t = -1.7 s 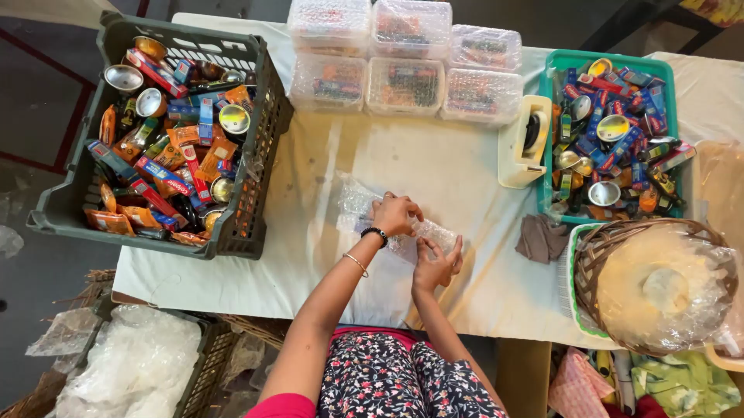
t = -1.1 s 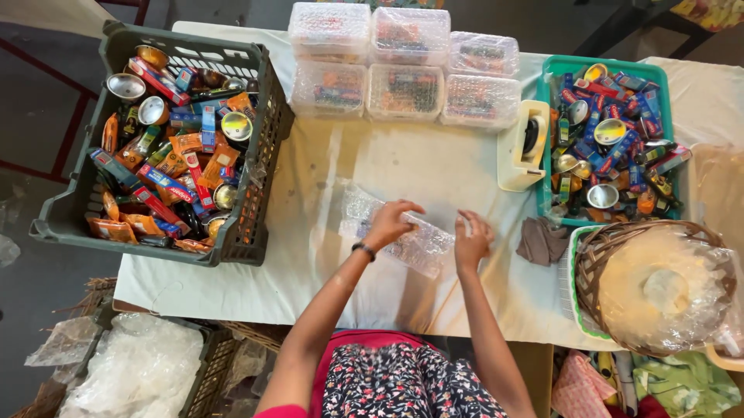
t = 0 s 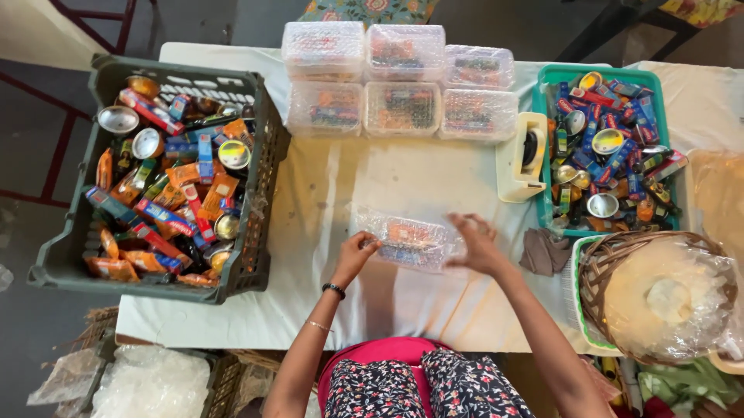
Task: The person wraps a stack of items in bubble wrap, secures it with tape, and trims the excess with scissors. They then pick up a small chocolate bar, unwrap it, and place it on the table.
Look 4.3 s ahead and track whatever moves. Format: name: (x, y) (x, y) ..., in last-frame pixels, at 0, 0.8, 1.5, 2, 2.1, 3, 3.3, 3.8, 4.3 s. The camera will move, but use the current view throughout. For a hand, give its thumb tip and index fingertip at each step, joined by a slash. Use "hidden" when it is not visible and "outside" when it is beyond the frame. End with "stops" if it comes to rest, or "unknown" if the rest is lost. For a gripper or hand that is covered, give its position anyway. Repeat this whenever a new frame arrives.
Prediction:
strip of clear tape: hidden hidden (499, 231) (394, 247) stops
right hand: (446, 265)/(447, 215) (539, 173)/(532, 181) (501, 228)/(508, 223) (403, 261)/(407, 255) (404, 260)/(407, 254) (406, 261)/(409, 255) (409, 261)/(413, 255) stops

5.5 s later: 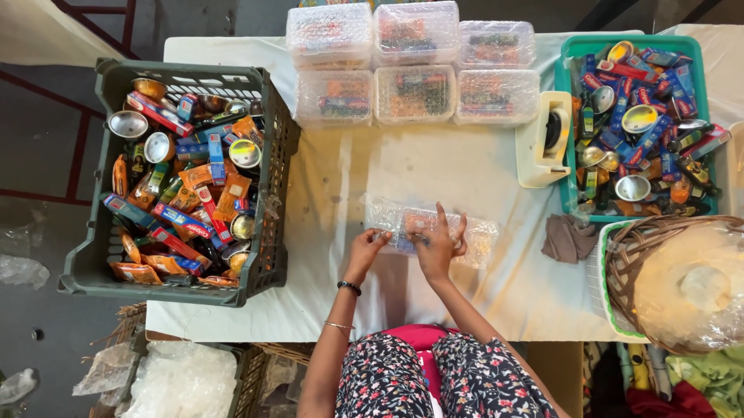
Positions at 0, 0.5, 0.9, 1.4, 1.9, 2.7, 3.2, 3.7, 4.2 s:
left hand: (389, 235)/(389, 237) (392, 240)/(382, 248) (391, 253)/(388, 246) (371, 255)/(370, 243) (371, 261)/(374, 244) (343, 239)/(370, 233) (361, 237)/(379, 217) (375, 252)/(376, 231) (395, 248)/(388, 220)
right hand: (406, 237)/(409, 233) (416, 219)/(417, 206) (413, 217)/(414, 204) (411, 219)/(414, 205) (414, 221)/(416, 207) (413, 221)/(415, 207) (413, 222)/(415, 209) (410, 223)/(413, 209) (406, 230)/(414, 205)

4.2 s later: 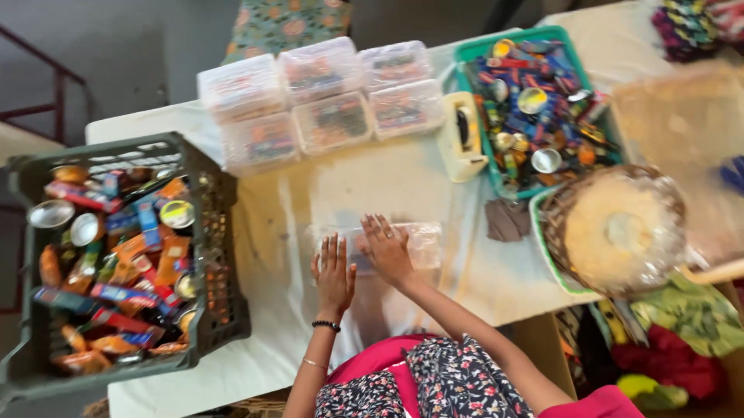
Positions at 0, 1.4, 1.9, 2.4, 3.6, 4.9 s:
bubble-wrapped clear box of toiletries: (381, 248) (388, 241) (392, 249) (408, 245) (391, 224) (391, 224)
blue-handled scissors: (735, 174) (735, 174) (735, 174) outside (506, 283) (371, 302)
left hand: (353, 263)/(342, 238) (349, 276)/(346, 270) (417, 273)/(410, 254) (444, 249)/(427, 232) (456, 258)/(483, 257) (340, 273)/(339, 272)
right hand: (362, 244)/(364, 220) (460, 258)/(461, 254) (723, 209)/(700, 208) (727, 199)/outside (531, 293)/(526, 292) (368, 316)/(367, 316)

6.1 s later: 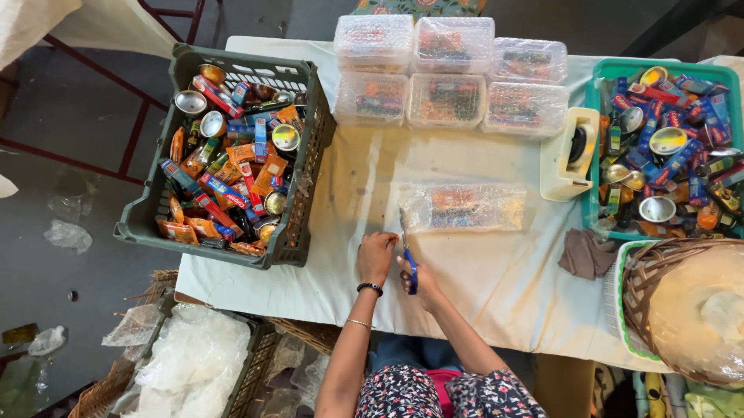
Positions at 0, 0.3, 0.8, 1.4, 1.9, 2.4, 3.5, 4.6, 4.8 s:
bubble-wrapped clear box of toiletries: (460, 208) (460, 208) (460, 208) (460, 208) (460, 208) (468, 201) (459, 192) (448, 197) (449, 197)
blue-handled scissors: (408, 255) (407, 251) (402, 244) (403, 237) (409, 251) (406, 211) (397, 190) stops
left hand: (395, 239)/(395, 239) (396, 247)/(398, 245) (389, 249)/(393, 251) (366, 275)/(369, 265) (401, 192)/(390, 170) (407, 174)/(403, 174) (400, 165)/(395, 170) (388, 181)/(389, 181) (390, 188)/(388, 186)
right hand: (398, 258)/(407, 270) (401, 250)/(398, 262) (399, 240)/(393, 254) (400, 236)/(395, 250) (404, 258)/(398, 261) (399, 219)/(394, 225) (393, 198)/(385, 202) (386, 202)/(391, 214) (395, 195)/(388, 210)

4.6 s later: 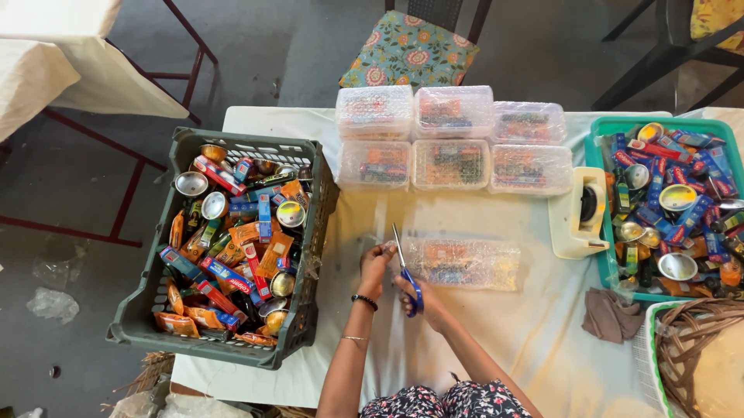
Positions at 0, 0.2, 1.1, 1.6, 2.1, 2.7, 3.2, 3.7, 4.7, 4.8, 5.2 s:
bubble-wrapped clear box of toiletries: (458, 264) (459, 263) (451, 269) (459, 292) (452, 298) (456, 312) (466, 305) stops
blue-handled scissors: (405, 273) (406, 270) (409, 300) (450, 353) (494, 381) outside outside outside stops
bubble wrap offcut: hidden hidden (379, 322) (415, 313) (451, 354) (444, 366) (453, 356) (516, 343) (527, 356) (523, 356) hidden
left hand: (393, 247)/(394, 246) (396, 254)/(393, 251) (385, 327)/(379, 313) (435, 321)/(429, 317) (466, 356)/(459, 349) (444, 370)/(428, 359) (451, 356)/(439, 344) (522, 349)/(511, 333) (521, 356)/(526, 350) (513, 352)/(518, 347) (561, 389)/(559, 363)
right hand: (396, 278)/(401, 288) (406, 270)/(398, 284) (402, 312)/(411, 322) (446, 365)/(449, 359) (499, 417)/(497, 359) outside outside outside (542, 366)/(546, 359) (539, 373)/(541, 365) (598, 324)/(576, 290)

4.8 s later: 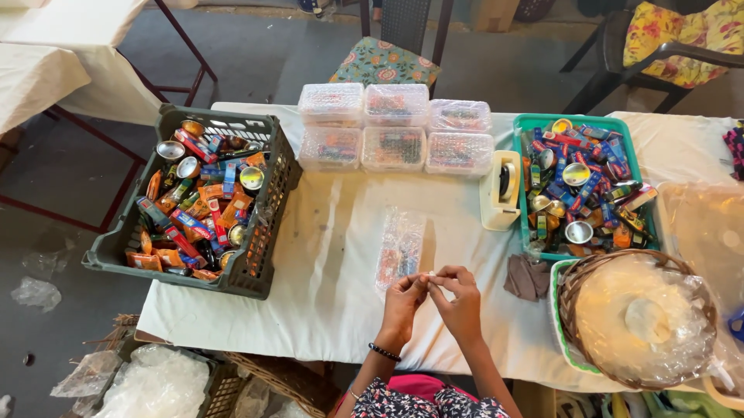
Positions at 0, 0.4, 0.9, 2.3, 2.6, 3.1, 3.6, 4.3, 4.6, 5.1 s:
bubble-wrapped clear box of toiletries: (402, 251) (402, 251) (402, 251) (402, 251) (402, 251) (409, 259) (415, 237) (400, 219) (417, 222) (412, 226)
left hand: (421, 277)/(427, 275) (451, 298)/(455, 283) (368, 255)/(382, 232) (343, 293)/(344, 286) (372, 279)/(372, 271) (377, 259)/(385, 252) (398, 244)/(385, 221) (402, 239)/(390, 223) (411, 243)/(402, 215) (404, 251)/(393, 213)
right hand: (432, 282)/(434, 276) (470, 235)/(465, 219) (385, 308)/(388, 280) (369, 215)/(365, 199) (426, 256)/(435, 242) (448, 261)/(437, 259) (431, 257)/(441, 235) (429, 251)/(426, 233) (423, 227)/(424, 203) (422, 232)/(434, 195)

